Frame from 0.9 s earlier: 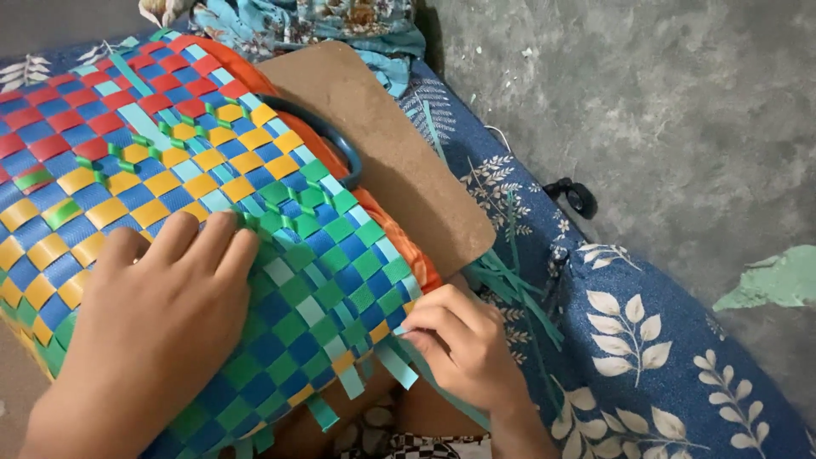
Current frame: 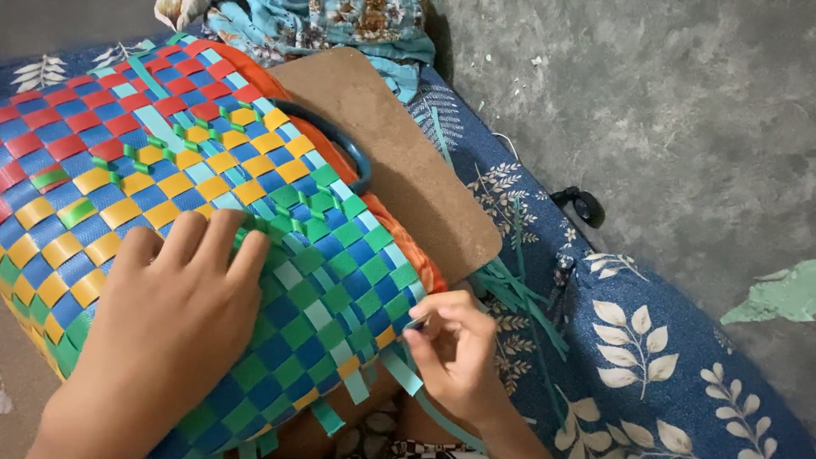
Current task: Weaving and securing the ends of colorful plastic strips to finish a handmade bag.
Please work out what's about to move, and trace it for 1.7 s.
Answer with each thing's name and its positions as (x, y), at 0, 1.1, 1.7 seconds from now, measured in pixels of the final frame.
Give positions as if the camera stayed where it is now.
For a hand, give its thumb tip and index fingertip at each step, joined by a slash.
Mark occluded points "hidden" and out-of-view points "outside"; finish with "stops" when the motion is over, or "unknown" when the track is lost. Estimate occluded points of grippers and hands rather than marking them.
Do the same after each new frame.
right hand: (411, 332)/(437, 310) (407, 333)/(414, 304) (413, 332)/(413, 321)

